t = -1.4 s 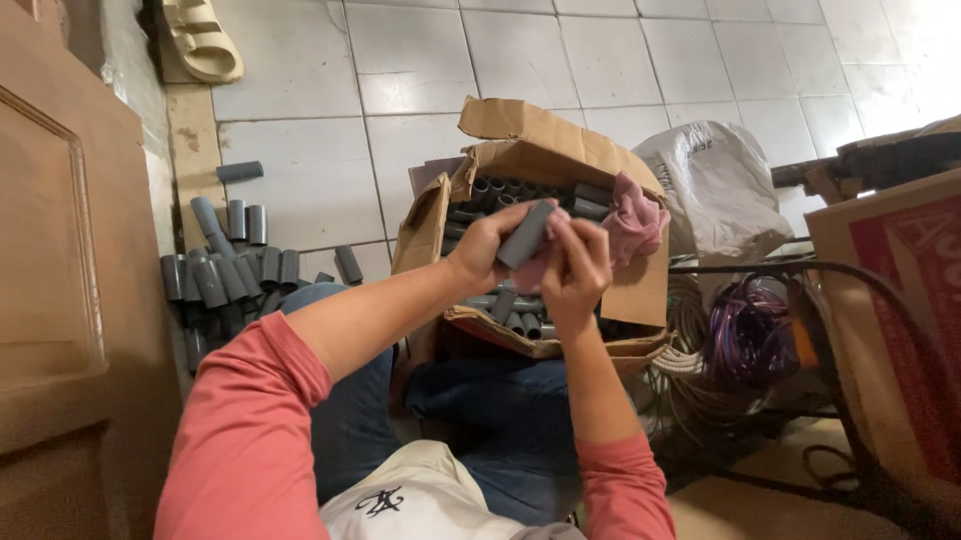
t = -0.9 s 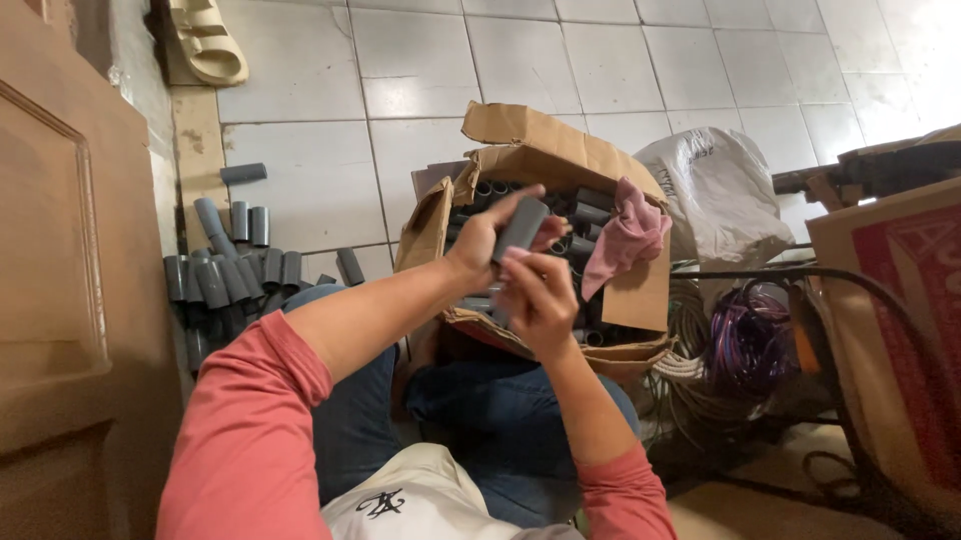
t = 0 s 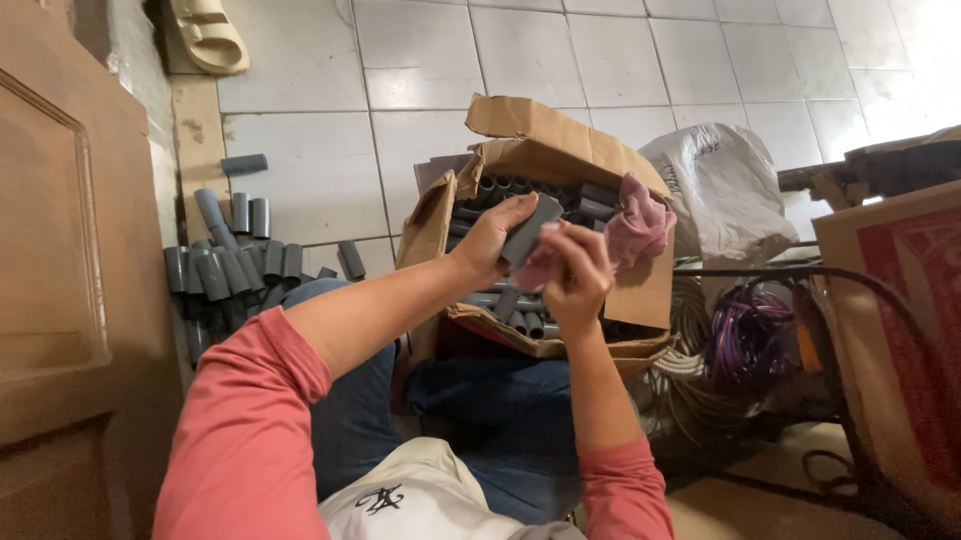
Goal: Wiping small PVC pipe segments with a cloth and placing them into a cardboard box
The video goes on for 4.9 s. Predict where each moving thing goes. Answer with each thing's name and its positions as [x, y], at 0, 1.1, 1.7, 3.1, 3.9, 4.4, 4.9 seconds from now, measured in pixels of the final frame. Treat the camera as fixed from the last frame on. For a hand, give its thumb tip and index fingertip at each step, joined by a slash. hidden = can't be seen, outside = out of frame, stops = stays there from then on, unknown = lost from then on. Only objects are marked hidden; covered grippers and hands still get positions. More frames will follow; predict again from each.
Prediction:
short gray PVC pipe segment: [530, 229] [524, 237] [542, 254] [535, 250] [553, 264] [532, 242] [523, 227]
small pink cloth: [547, 261] [508, 295] [588, 265] [552, 268] [555, 292] [560, 272] [504, 295]
left hand: [538, 194]/[548, 198] [542, 231]/[546, 237] [544, 221]/[554, 234] [544, 229]/[551, 228] [572, 262]/[565, 250] [525, 207]/[546, 215] [526, 202]/[526, 220]
right hand: [556, 249]/[539, 236] [532, 243]/[529, 233] [612, 223]/[614, 208] [585, 222]/[570, 211] [609, 244]/[563, 250] [609, 235]/[622, 217] [519, 266]/[535, 232]

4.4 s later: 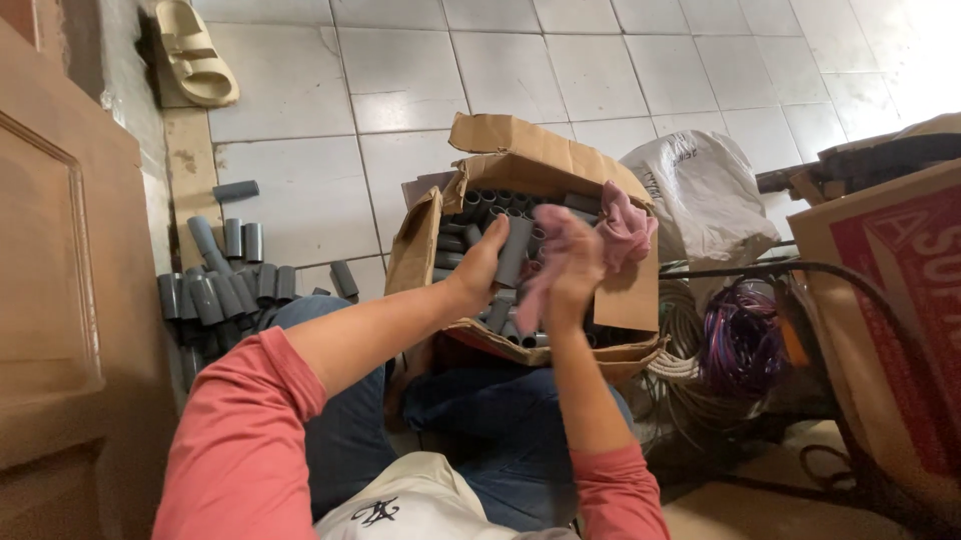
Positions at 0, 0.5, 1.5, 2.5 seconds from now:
short gray PVC pipe segment: [514, 251] [505, 236] [499, 229] [490, 225]
small pink cloth: [542, 278] [485, 302] stops
left hand: [505, 217]/[527, 224] [505, 212]/[507, 230] [503, 200]/[516, 203] [487, 193]/[521, 199]
right hand: [587, 240]/[597, 222] [499, 273]/[512, 239] [506, 272]/[495, 249] [497, 281]/[488, 254]

